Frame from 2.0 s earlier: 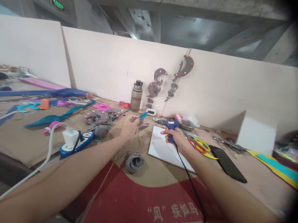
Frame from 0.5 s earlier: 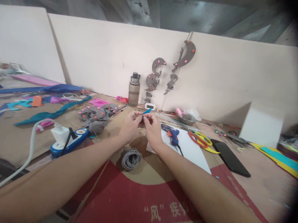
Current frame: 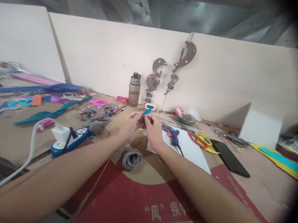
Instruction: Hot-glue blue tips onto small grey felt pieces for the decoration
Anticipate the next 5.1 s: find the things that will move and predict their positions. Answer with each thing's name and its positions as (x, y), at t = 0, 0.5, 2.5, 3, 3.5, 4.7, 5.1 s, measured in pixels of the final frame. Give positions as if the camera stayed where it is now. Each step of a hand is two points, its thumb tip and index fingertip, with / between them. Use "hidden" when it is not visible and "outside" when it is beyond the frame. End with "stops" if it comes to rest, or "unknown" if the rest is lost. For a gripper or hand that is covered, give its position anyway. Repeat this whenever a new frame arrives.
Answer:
left hand: (144, 114)/(142, 116) (144, 114)/(140, 117) (143, 114)/(143, 115) (143, 114)/(143, 115) (143, 115)/(140, 116) (145, 116)/(142, 116) (147, 122)/(144, 118)
right hand: (146, 118)/(143, 118) (145, 119)/(144, 118) (150, 113)/(150, 116) unknown

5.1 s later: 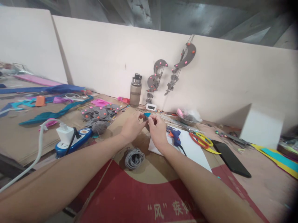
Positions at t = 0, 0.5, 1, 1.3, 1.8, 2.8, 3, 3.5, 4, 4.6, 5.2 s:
grey felt crescent with blue tip: (146, 119) (145, 117) (145, 118) (145, 118) (146, 118) (139, 112) (135, 109) (142, 116) (145, 119) stops
left hand: (148, 122)/(146, 119) (147, 120)/(146, 119) (147, 116)/(146, 117) (147, 116)/(146, 117) (148, 117)/(147, 118) (139, 109)/(137, 110) (133, 106)/(131, 107) (140, 110)/(140, 109) (143, 114)/(143, 114) (144, 115)/(144, 116) (144, 116)/(145, 117)
right hand: (150, 118)/(148, 120) (148, 119)/(145, 117) (149, 119)/(146, 117) (149, 119)/(146, 117) (150, 118)/(146, 119) (147, 118)/(145, 121) (147, 116)/(145, 119) (149, 115)/(149, 114) (149, 118)/(149, 114) (150, 119)/(149, 117) (150, 119)/(150, 118)

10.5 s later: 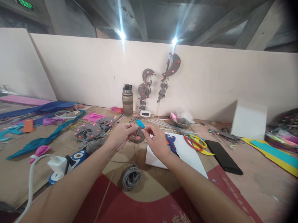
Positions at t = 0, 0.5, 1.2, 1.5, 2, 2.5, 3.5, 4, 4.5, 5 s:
left hand: (141, 127)/(138, 131) (139, 126)/(139, 128) (139, 126)/(139, 128) (140, 125)/(138, 128) (141, 126)/(138, 130) (141, 125)/(137, 131) (139, 125)/(139, 128) (140, 127)/(139, 127) (142, 128)/(141, 129) (146, 132)/(146, 132)

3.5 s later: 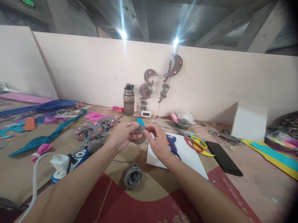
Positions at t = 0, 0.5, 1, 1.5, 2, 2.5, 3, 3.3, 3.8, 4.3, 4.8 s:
left hand: (141, 125)/(140, 128) (142, 127)/(140, 127) (143, 129)/(143, 129) (148, 132)/(147, 132) (142, 128)/(140, 127) (141, 130)/(143, 130) (139, 131)/(141, 132) (138, 131)/(140, 132) (138, 131)/(140, 132) (141, 125)/(141, 125) (141, 127)/(139, 126)
right hand: (144, 131)/(146, 129) (149, 127)/(146, 127) (150, 127)/(147, 126) (150, 130)/(149, 131) (147, 129)/(146, 130) (147, 130)/(144, 132) (146, 131)/(143, 133) (146, 131)/(142, 133) (146, 132)/(142, 133) (146, 130)/(144, 131) (146, 130)/(145, 132)

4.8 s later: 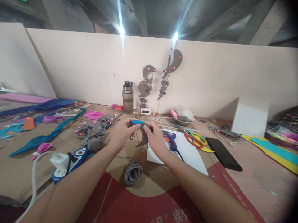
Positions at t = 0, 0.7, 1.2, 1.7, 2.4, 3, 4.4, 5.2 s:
grey felt crescent with blue tip: (144, 132) (143, 125) (139, 127) (138, 132) (138, 130) (144, 127) stops
left hand: (140, 125)/(139, 123) (144, 126)/(143, 125) (139, 123)/(139, 123) (144, 129)/(144, 130) (136, 121)/(137, 121) (140, 124)/(140, 123) stops
right hand: (145, 127)/(145, 129) (143, 131)/(141, 125) (148, 124)/(147, 122) (146, 126)/(146, 129) (139, 127)/(140, 121) (146, 125)/(145, 124) (145, 129)/(141, 129) (146, 126)/(142, 127)

